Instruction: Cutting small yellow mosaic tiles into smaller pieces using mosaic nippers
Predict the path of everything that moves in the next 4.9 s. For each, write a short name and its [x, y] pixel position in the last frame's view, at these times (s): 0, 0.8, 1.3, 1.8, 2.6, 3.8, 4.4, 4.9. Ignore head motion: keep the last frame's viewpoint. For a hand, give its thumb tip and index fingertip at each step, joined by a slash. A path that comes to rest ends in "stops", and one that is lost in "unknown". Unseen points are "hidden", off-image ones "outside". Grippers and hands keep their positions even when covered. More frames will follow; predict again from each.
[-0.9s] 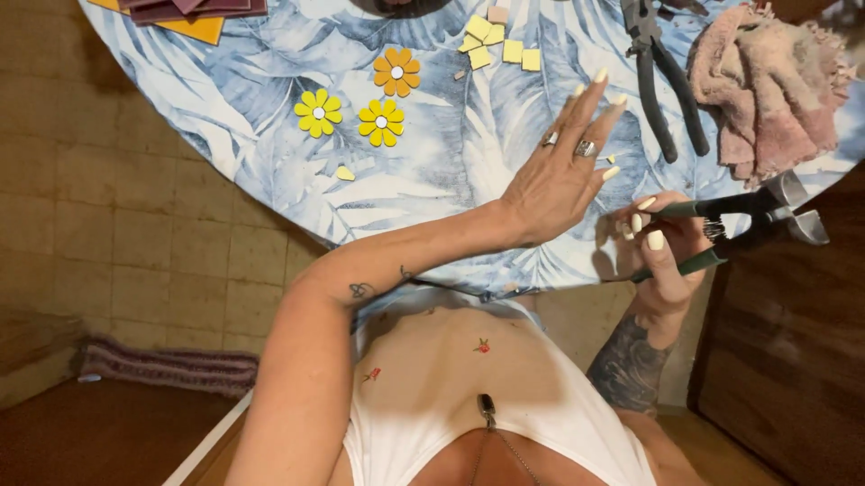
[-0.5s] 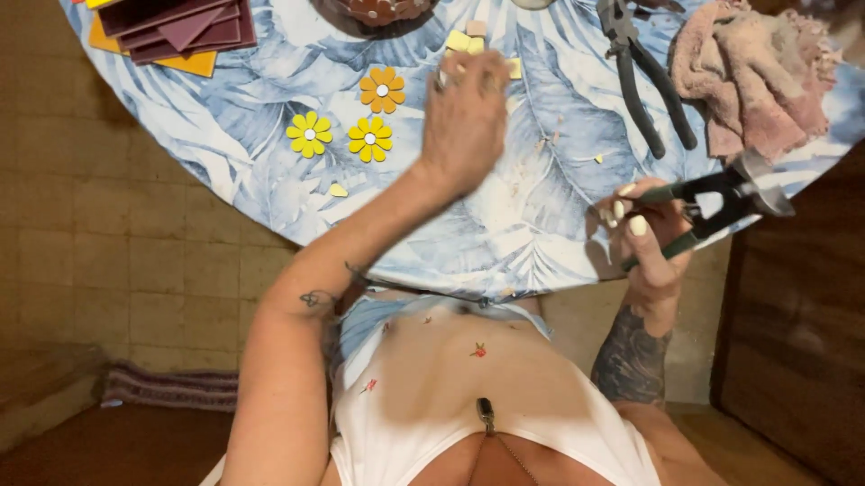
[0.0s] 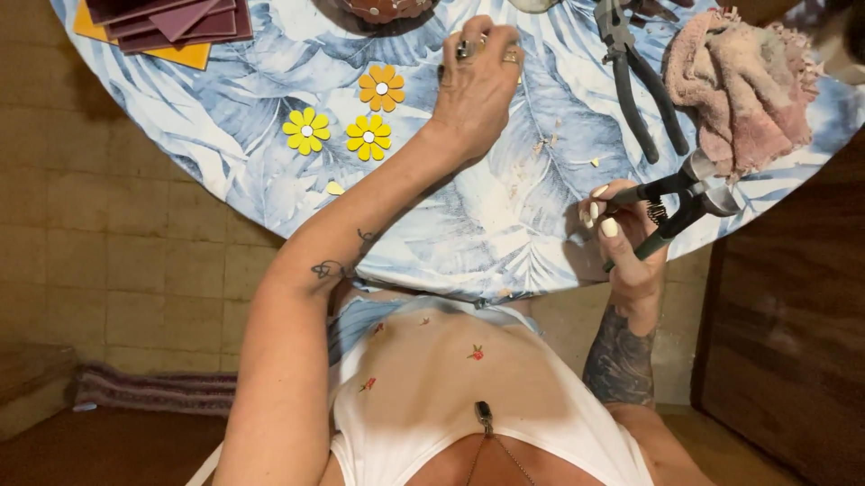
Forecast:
green-handled mosaic nippers: [673, 203] [662, 191] [609, 78] [567, 121] [575, 140] [583, 155] [584, 159] [592, 159]
small pale yellow tile: [522, 83] [537, 109] [515, 93] [508, 95] [521, 120] [534, 134] [534, 140] [528, 129]
left hand: [478, 88]/[511, 64] [530, 110]/[543, 81] [507, 96]/[517, 74] [503, 98]/[509, 80] [514, 119]/[523, 105] [524, 135]/[533, 125] [526, 139]/[534, 130] [518, 132]/[525, 119]
right hand: [605, 221]/[600, 200] [601, 209]/[605, 184] [603, 109]/[601, 89] [607, 143]/[607, 103] [605, 154]/[611, 134] [608, 170]/[616, 150] [607, 175]/[618, 167] [617, 181]/[623, 171]

